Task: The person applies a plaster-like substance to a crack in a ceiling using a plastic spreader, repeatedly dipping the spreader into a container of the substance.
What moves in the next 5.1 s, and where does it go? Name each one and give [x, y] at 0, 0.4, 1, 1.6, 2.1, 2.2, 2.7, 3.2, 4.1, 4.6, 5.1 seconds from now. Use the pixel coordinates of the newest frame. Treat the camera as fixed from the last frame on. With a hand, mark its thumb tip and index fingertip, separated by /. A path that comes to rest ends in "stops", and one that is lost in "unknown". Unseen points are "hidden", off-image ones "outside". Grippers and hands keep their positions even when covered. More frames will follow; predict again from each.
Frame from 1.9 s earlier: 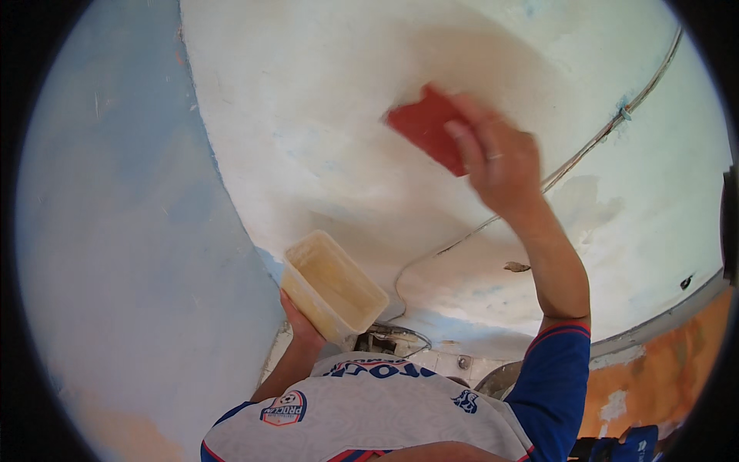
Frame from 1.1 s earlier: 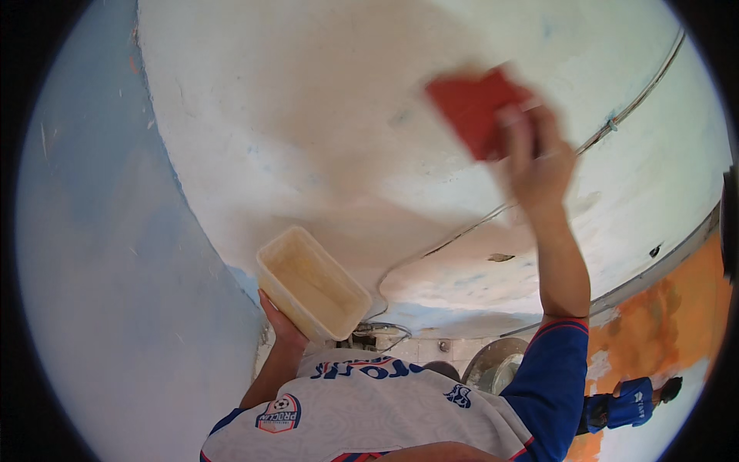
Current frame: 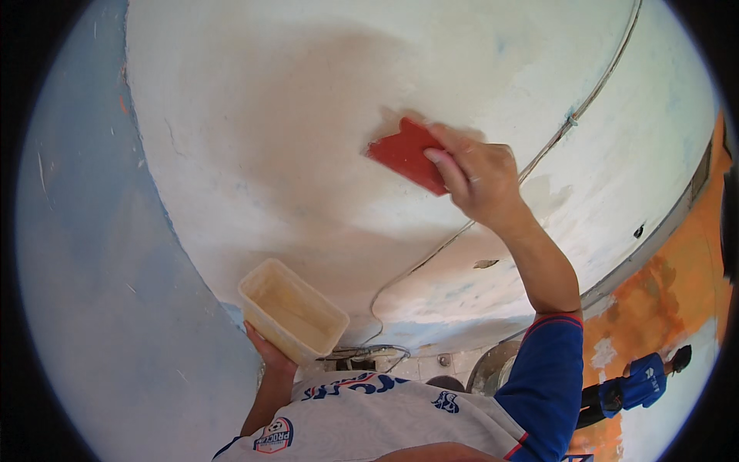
red plastic spreader: [413, 156] [408, 165] [536, 135] [459, 184] [496, 168] [480, 172] [478, 179] [491, 168] [565, 130] [555, 108] [483, 94]
cream rectangular plastic container: [292, 312] [288, 314] [284, 317] [289, 320] [277, 319] stops
left hand: [245, 324]/[268, 300] [243, 326]/[266, 303] [237, 328]/[260, 304] [240, 329]/[263, 307] [232, 333]/[253, 308] [232, 334]/[254, 310] [235, 336]/[256, 313] [237, 338]/[256, 315] [236, 335]/[256, 309] [236, 338]/[255, 310] [239, 341]/[258, 313]
right hand: [458, 129]/[460, 110] [451, 135]/[448, 120] [546, 148]/[557, 142] [493, 181]/[504, 163] [520, 171]/[531, 158] [508, 174]/[520, 160] [520, 178]/[533, 164] [532, 174]/[544, 158] [574, 145]/[590, 134] [570, 133]/[576, 124] [525, 94]/[533, 74]

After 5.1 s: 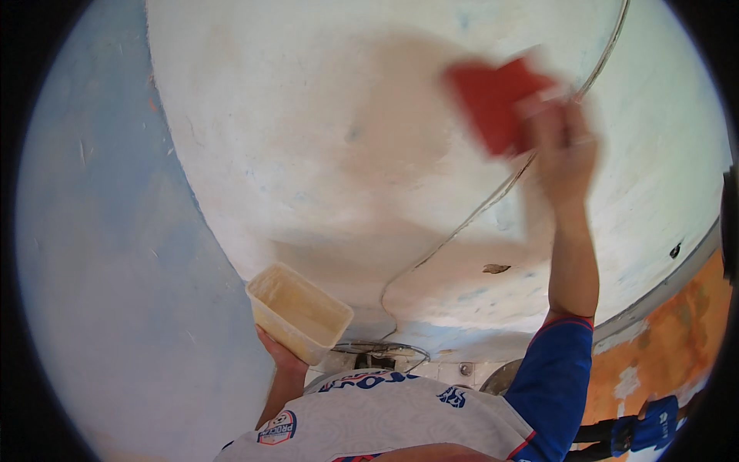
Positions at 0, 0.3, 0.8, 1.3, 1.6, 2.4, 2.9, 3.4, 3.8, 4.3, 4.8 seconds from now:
red plastic spreader: [499, 102] [591, 34] [517, 61] [590, 54] [512, 93] [552, 185] [502, 358] [497, 363] [470, 380] [440, 403] [455, 396]
cream rectangular plastic container: [298, 312] [303, 313] [301, 314] [291, 331] [284, 342] [289, 348] [338, 352] [417, 363] [412, 378] [410, 390] [424, 390]
right hand: [542, 102]/[552, 80] [608, 29]/[610, 22] [567, 42]/[568, 28] [603, 58]/[611, 55] [554, 78]/[563, 68] [578, 210]/[583, 194] [510, 373]/[512, 355] [513, 380]/[514, 370] [490, 401]/[483, 393] [461, 413]/[460, 397] [467, 411]/[469, 395]

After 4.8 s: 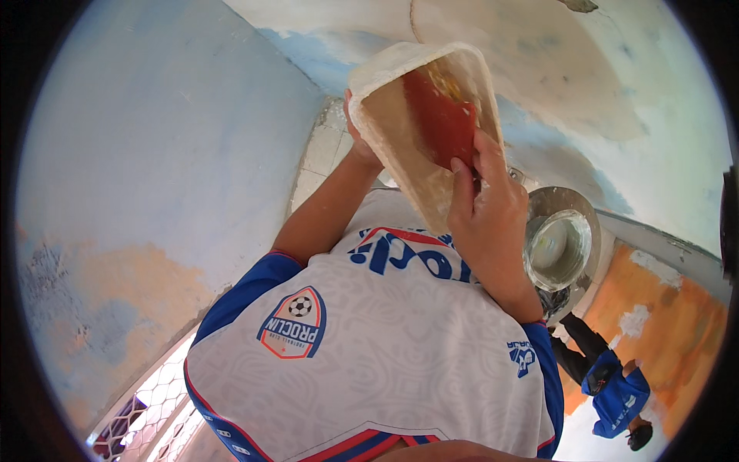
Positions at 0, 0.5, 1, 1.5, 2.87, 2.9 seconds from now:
red plastic spreader: [442, 121] [441, 127] [437, 131] [447, 133] [470, 75] [469, 71]
cream rectangular plastic container: [423, 129] [423, 128] [413, 115] hidden [387, 83] [387, 82]
left hand: [341, 89]/[401, 68] [346, 85]/[408, 64] [334, 79]/[396, 52] unknown
right hand: [461, 164]/[469, 130] [460, 168]/[469, 136] [462, 166]/[469, 134] [469, 183]/[477, 153] [492, 104]/[487, 82] [492, 104]/[487, 82]

